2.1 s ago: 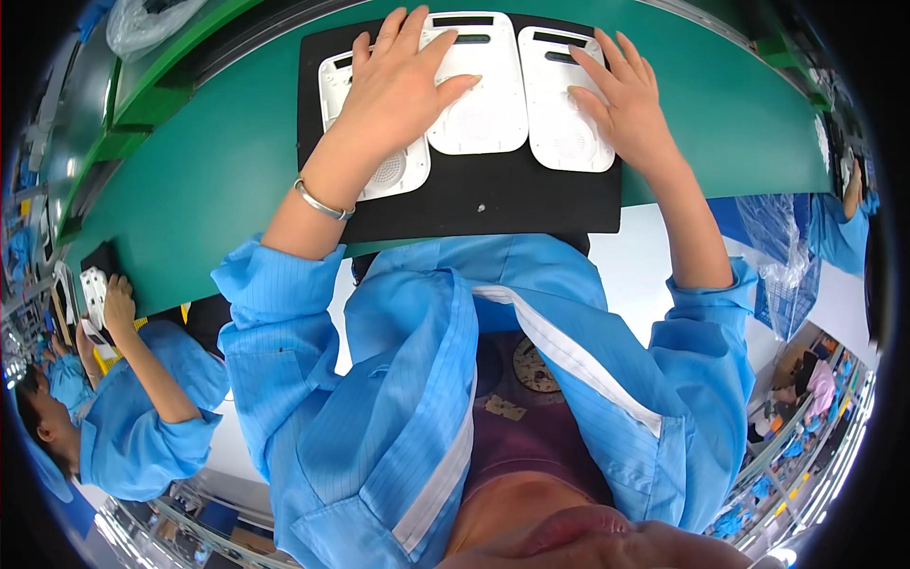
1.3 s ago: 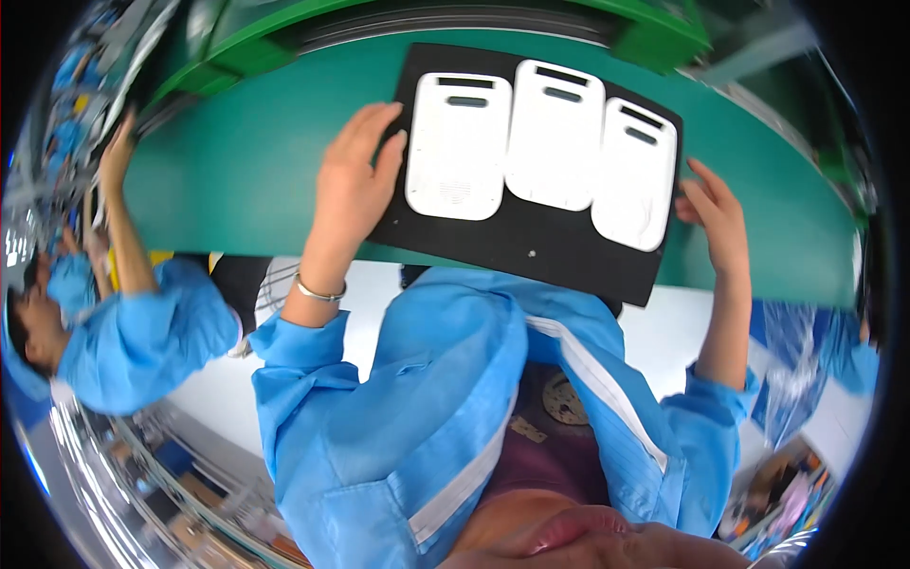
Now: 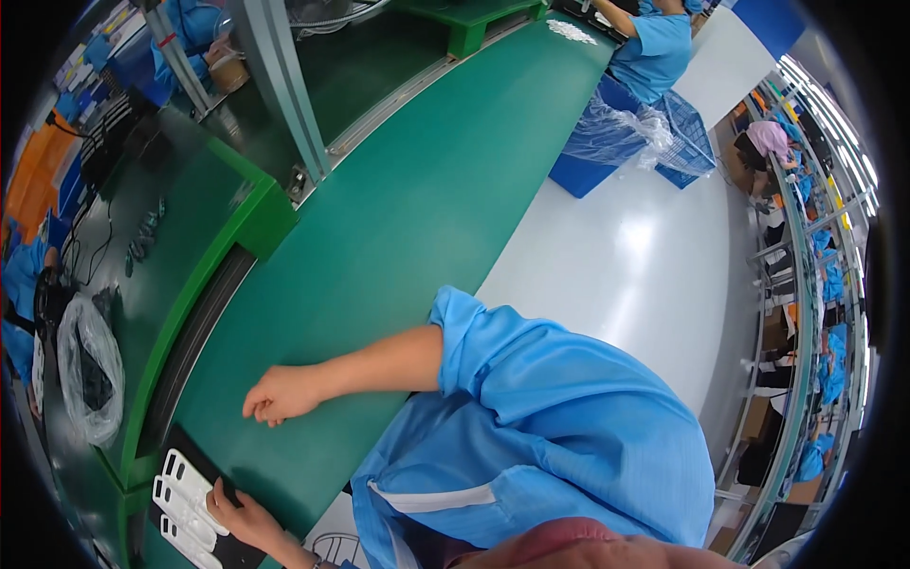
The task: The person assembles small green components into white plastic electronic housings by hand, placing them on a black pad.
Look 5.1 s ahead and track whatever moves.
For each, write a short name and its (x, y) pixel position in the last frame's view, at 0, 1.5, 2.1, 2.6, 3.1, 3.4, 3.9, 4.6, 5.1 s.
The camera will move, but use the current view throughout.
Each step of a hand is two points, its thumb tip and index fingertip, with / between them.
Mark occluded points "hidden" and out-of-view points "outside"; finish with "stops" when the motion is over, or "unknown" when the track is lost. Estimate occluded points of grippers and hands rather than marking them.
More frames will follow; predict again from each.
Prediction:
left hand: (236, 498)/(218, 485) (231, 393)/(226, 369) (240, 392)/(236, 371) (240, 388)/(236, 368) (243, 388)/(238, 368) (241, 388)/(236, 368) (242, 386)/(238, 367) (242, 386)/(238, 366) (238, 380)/(234, 361)
right hand: (266, 417)/(251, 417) (265, 425)/(227, 408) (263, 420)/(249, 414) (265, 419)/(251, 416) (265, 418)/(257, 419) (265, 419)/(252, 418) (267, 416)/(255, 416) (266, 415)/(256, 417) (258, 409)/(249, 408)

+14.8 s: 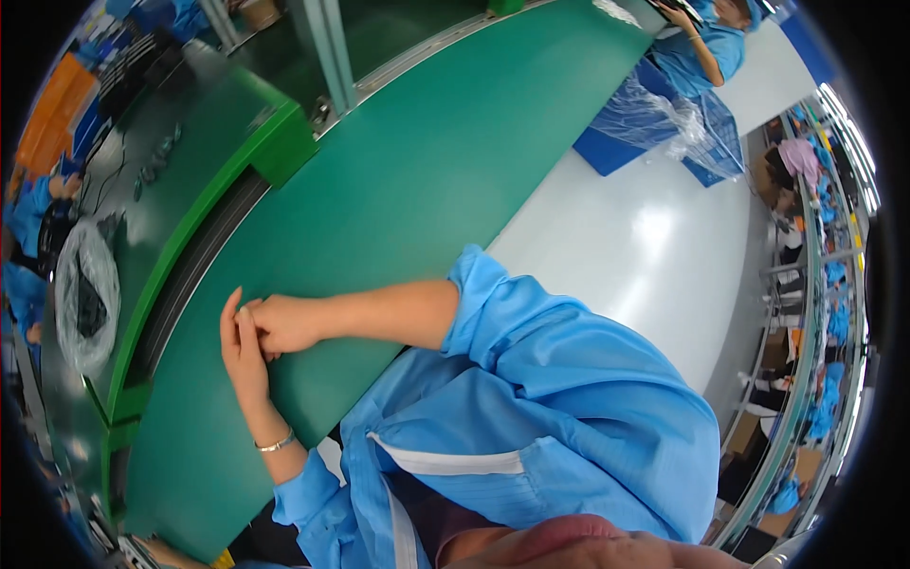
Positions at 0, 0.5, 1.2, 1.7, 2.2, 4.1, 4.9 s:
black pad with three white housings: hidden (630, 41) (630, 41) (632, 58) (628, 85) (328, 350) (313, 332)
black pad with three white housings: hidden (615, 64) (615, 64) (614, 82) (616, 120) (321, 410) hidden
left hand: (243, 313)/(240, 292) (243, 304)/(230, 282) (256, 317)/(249, 300) (257, 329)/(257, 318) (261, 356)/(261, 344) (285, 478)/(273, 452) (93, 365)/(86, 348)
right hand: (263, 347)/(250, 347) (263, 342)/(238, 334) (607, 121)/(606, 129) (630, 113)/(621, 117) (643, 161)/(641, 156) (419, 188)/(399, 168) (150, 177)/(142, 168)

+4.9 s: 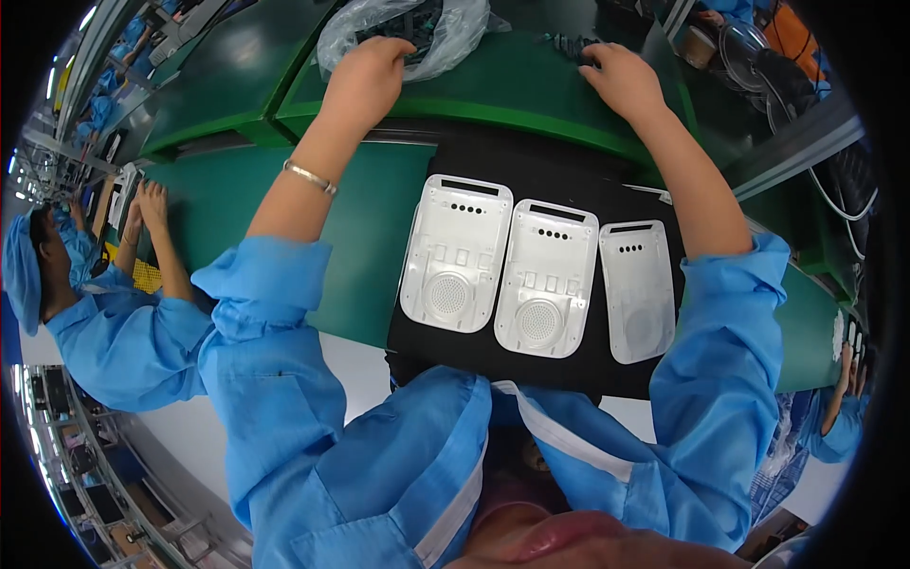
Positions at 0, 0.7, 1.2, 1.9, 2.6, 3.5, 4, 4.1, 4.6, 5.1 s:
small green component: (587, 53) (635, 108) (612, 225) (615, 242) stops
small green component: hidden hidden hidden (446, 84) (513, 217) (534, 219) (533, 221) (532, 217) hidden hidden
small green component: hidden hidden hidden (419, 56) (480, 185) (458, 216) (460, 213) (459, 210) (481, 223) (465, 210)
left hand: (396, 63)/(406, 49) (399, 59)/(398, 39) (380, 58)/(379, 39) (416, 75)/(414, 47) (489, 207)/(482, 182) (452, 227)/(457, 207) (446, 219)/(455, 206) (444, 215)/(454, 204) (464, 231)/(473, 214) (436, 226)/(440, 202)
right hand: (591, 68)/(588, 54) (649, 123)/(640, 111) (638, 233)/(631, 224) (644, 236)/(638, 218) (529, 229)/(520, 198) (545, 233)/(541, 218) (552, 231)/(542, 223) (552, 228)/(541, 219) (499, 230)/(491, 214) (487, 224)/(481, 215)

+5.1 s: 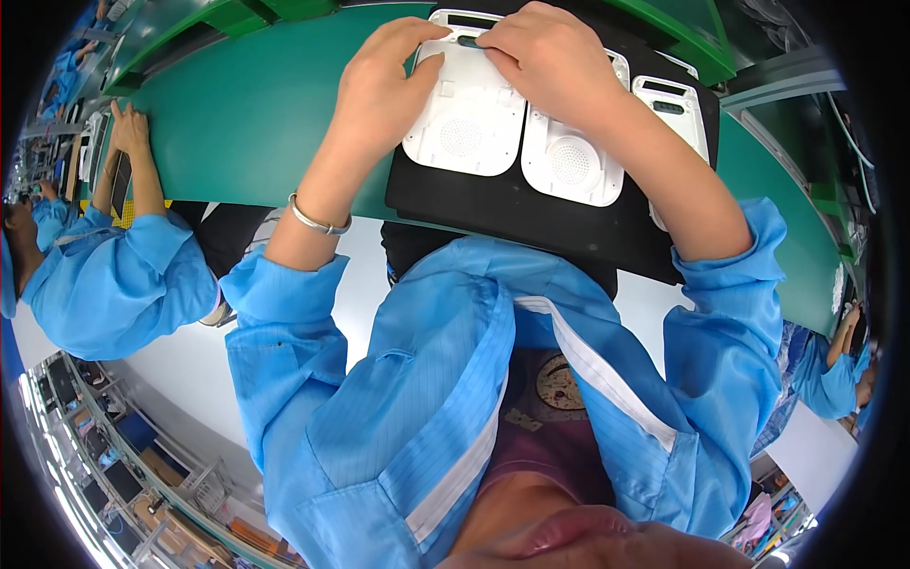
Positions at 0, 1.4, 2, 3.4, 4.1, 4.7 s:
black pad with three white housings: (557, 139) (557, 139) (557, 139) (323, 118) (250, 117) (247, 95)
small green component: (668, 108) (668, 108) (668, 108) (402, 16) (279, 64) hidden
small green component: hidden (561, 63) (561, 63) (298, 50) (227, 78) hidden
small green component: (473, 41) hidden (479, 37) (233, 64) (190, 87) hidden
left hand: (434, 60)/(440, 33) (541, 106)/(548, 56) (434, 86)/(438, 54) (207, 205)/(209, 179) (182, 175)/(168, 185) outside
right hand: (504, 57)/(495, 48) (656, 130)/(656, 92) (649, 136)/(654, 99) (499, 90)/(490, 60) outside outside

